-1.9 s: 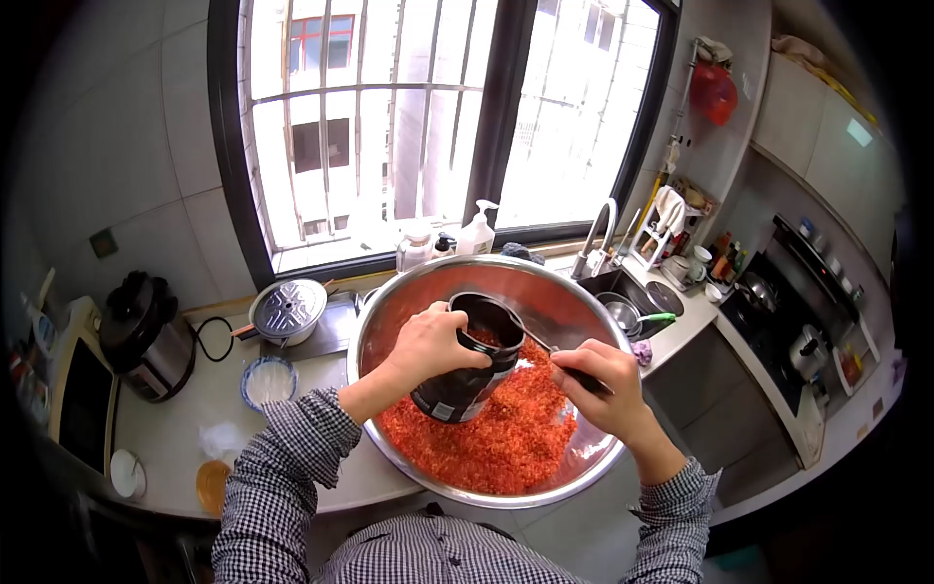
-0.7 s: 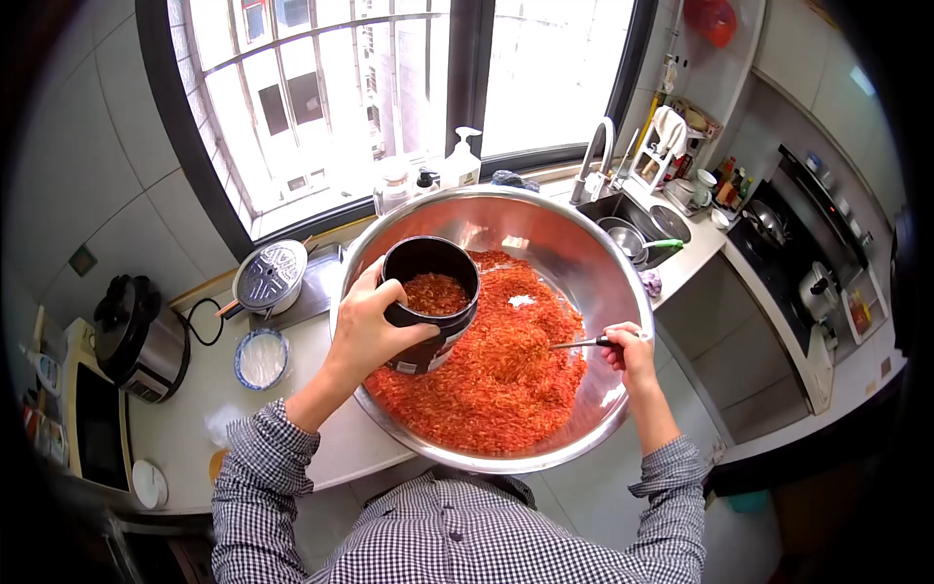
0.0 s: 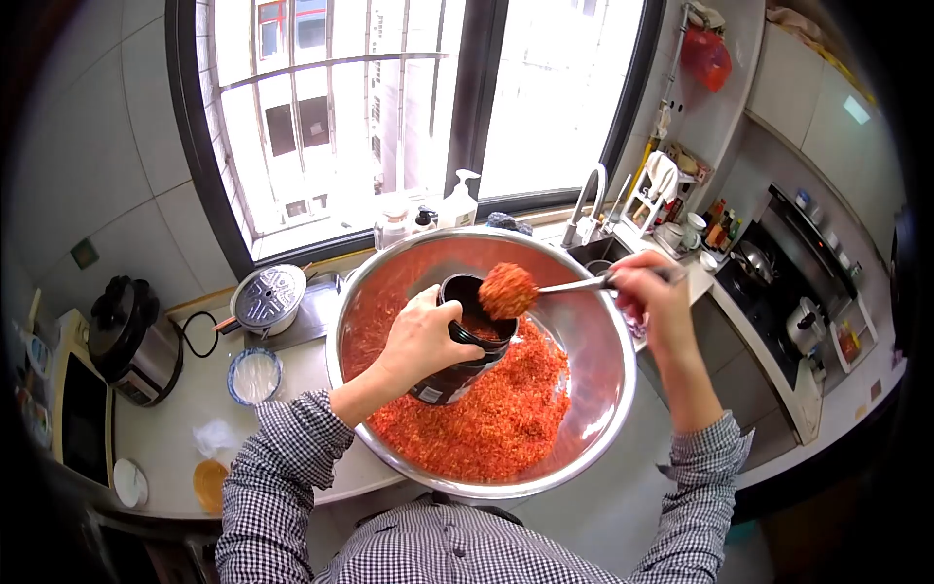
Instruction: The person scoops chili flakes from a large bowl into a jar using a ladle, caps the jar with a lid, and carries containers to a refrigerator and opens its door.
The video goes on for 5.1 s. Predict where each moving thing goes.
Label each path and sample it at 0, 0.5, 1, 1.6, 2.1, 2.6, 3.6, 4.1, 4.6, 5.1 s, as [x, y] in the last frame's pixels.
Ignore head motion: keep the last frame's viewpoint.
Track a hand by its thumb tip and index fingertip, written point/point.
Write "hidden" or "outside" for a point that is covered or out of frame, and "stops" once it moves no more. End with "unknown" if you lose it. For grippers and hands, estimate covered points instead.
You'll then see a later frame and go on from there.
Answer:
black plastic jar: [464, 340] [444, 326] [262, 401] [278, 432] [278, 438] [282, 446] [285, 452] [293, 448] [259, 455] [271, 452]
metal ladle with black handle: [572, 286] [506, 306] [283, 397] [282, 440] [262, 428] [267, 440] [274, 438] [277, 437] [270, 438] [278, 427]
left hand: [474, 352]/[452, 328] [444, 349]/[418, 328] [271, 434]/[232, 415] [293, 462]/[266, 460] [256, 397]/[251, 384] [246, 431]/[248, 424] [242, 422]/[252, 415] [263, 407]/[270, 408] [231, 428]/[235, 427] [237, 424]/[232, 426]
right hand: [623, 274]/[618, 274] [555, 290]/[548, 289] [297, 372]/[304, 375] [279, 437]/[284, 434] [259, 411]/[273, 412] [257, 425]/[274, 427] [260, 430]/[274, 433] [267, 431]/[281, 430] [265, 423]/[270, 426] [273, 421]/[279, 424]

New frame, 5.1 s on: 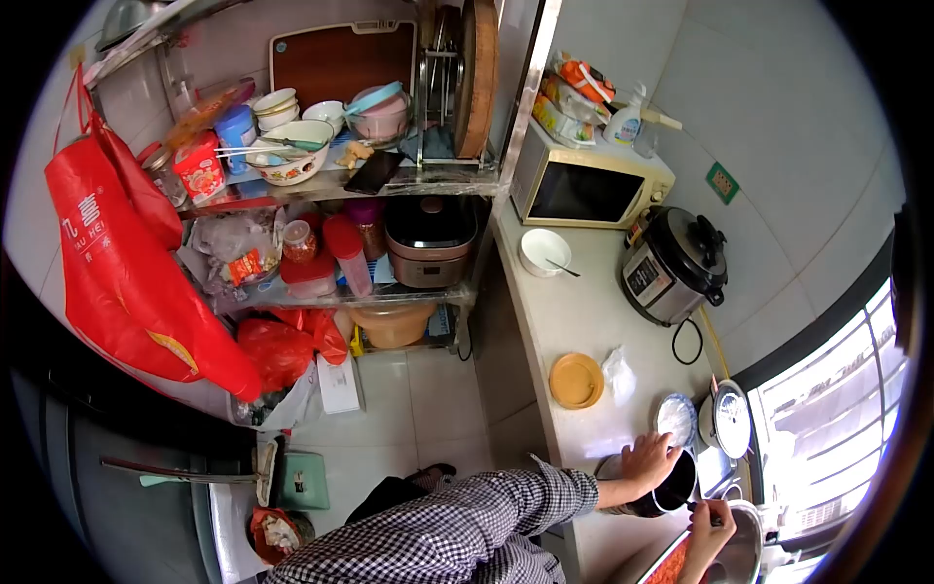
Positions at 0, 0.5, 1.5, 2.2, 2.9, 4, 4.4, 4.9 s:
black plastic jar: [652, 483] [655, 483] [656, 483] [660, 492] [651, 517] stops
metal ladle with black handle: [695, 508] [700, 505] [691, 514] [703, 524] outside outside [703, 558] [701, 572]
left hand: [676, 448]/[667, 435] [675, 451]/[669, 447] [675, 455]/[670, 449] [675, 458]/[673, 458] [684, 483]/[681, 481] stops
right hand: [702, 505]/[697, 509] [713, 503]/[709, 510] [710, 513]/[706, 517] [705, 557]/[710, 548] outside outside outside/[706, 580] outside

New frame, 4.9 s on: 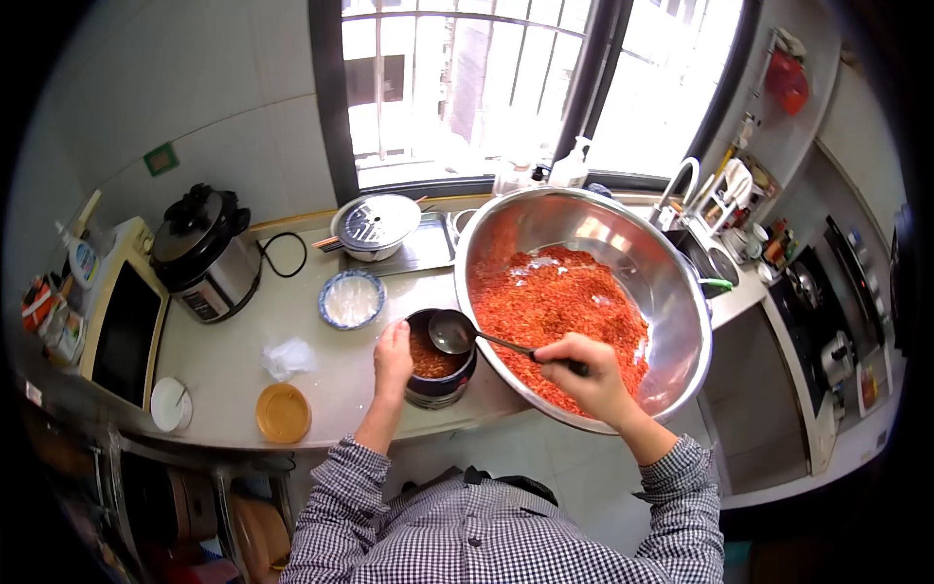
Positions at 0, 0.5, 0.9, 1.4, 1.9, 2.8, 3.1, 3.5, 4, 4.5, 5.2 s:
metal ladle with black handle: [509, 346] [564, 339] [588, 340] [586, 329] [556, 307] [566, 328] [593, 375] [604, 362] [605, 336] [524, 326] [479, 352]
right hand: [547, 371]/[541, 356] [577, 357]/[575, 348] [615, 336]/[612, 333] [622, 320]/[620, 318] [610, 291]/[606, 289] [600, 363]/[601, 348] [605, 393]/[606, 387] [636, 360]/[633, 359] [645, 331]/[641, 330] [571, 316]/[565, 313] [495, 367]/[491, 359]

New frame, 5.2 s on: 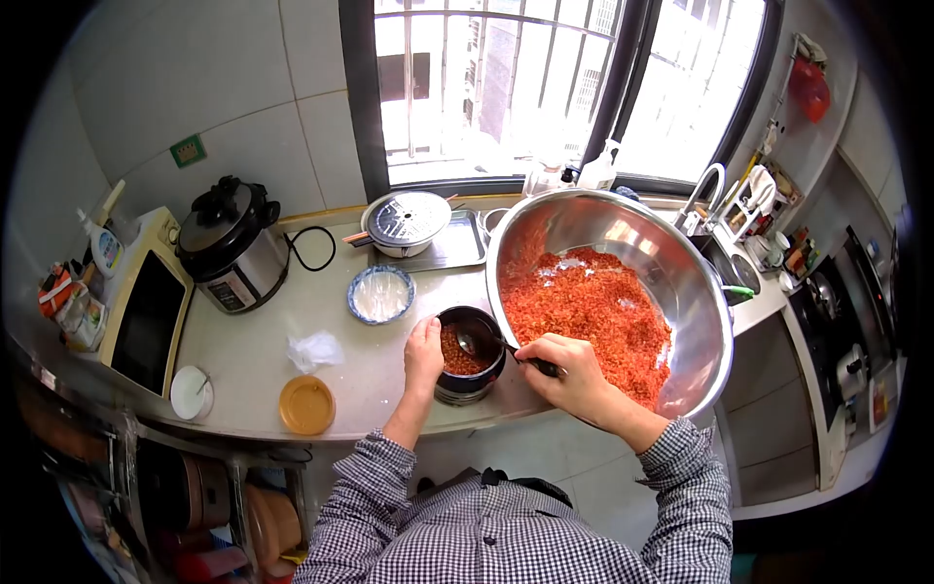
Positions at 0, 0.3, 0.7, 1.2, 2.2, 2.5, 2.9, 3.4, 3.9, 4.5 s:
metal ladle with black handle: [512, 350] [507, 360] [501, 346] [543, 349] [642, 372] [639, 365] [625, 328] [502, 359] [616, 330] [628, 362]
right hand: [527, 366]/[524, 357] [525, 371]/[526, 363] [509, 353]/[511, 345] [577, 382]/[571, 370] [674, 370]/[672, 370] [672, 362]/[669, 362] [667, 324]/[663, 324] [527, 393]/[520, 384] [642, 360]/[642, 346] [656, 364]/[652, 361]

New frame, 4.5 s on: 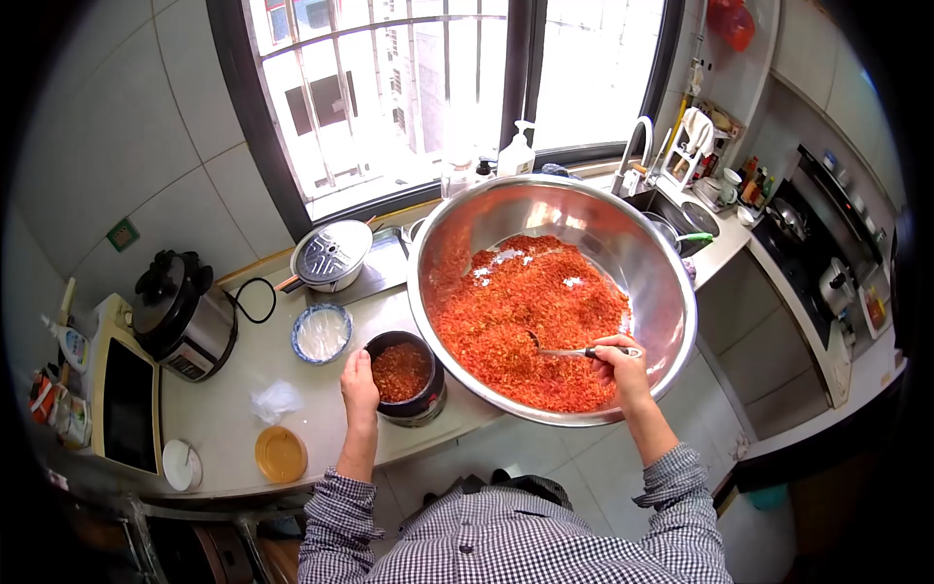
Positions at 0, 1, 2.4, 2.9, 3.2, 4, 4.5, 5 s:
metal ladle with black handle: [571, 352] [462, 342] [486, 340] [603, 347] [589, 371] [593, 372] [586, 374] [583, 372]
left hand: [360, 351]/[365, 347] [363, 351]/[367, 348] [464, 426]/[463, 412] [481, 412]/[469, 383] [477, 407]/[463, 387] [472, 336]/[465, 334] [465, 443]/[460, 420] [477, 416]/[459, 392]
right hand: [602, 347]/[597, 345] [513, 326]/[508, 321] [540, 323]/[533, 318] [629, 363]/[628, 358] [591, 403]/[598, 392] [596, 398]/[603, 391] stops

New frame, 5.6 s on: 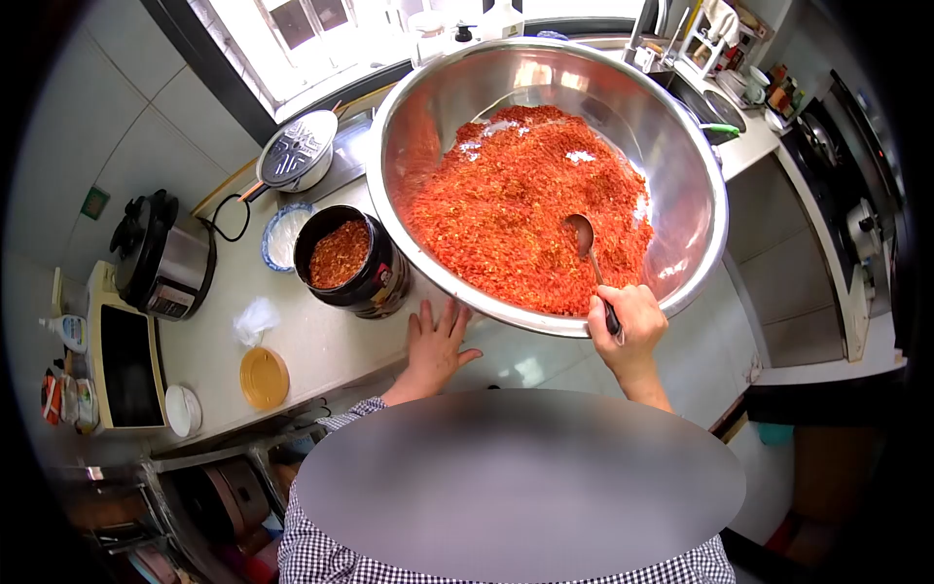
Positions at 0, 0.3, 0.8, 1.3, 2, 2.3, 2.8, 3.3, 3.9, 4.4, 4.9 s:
metal ladle with black handle: [597, 270] [598, 271] [597, 270] [596, 271] [600, 269] [601, 268] [598, 269] [616, 265] [633, 278] [626, 257] [603, 238]
left hand: [475, 350]/[462, 312] [421, 311]/[426, 303] [330, 261]/[317, 256] [469, 339]/[461, 315] [406, 307]/[400, 294] [331, 271]/[321, 268] [435, 342]/[434, 339] [430, 313]/[430, 316] [424, 319]/[418, 319] [354, 288]/[348, 292] [320, 264]/[319, 258]
right hand: [600, 300]/[606, 295] [601, 300]/[607, 295] [601, 301]/[606, 295] [601, 300]/[606, 294] [603, 300]/[608, 294] [602, 299]/[609, 293] [603, 298]/[607, 292] [611, 297]/[616, 299] [614, 305]/[620, 302] [631, 289]/[636, 275] [607, 244]/[609, 247]

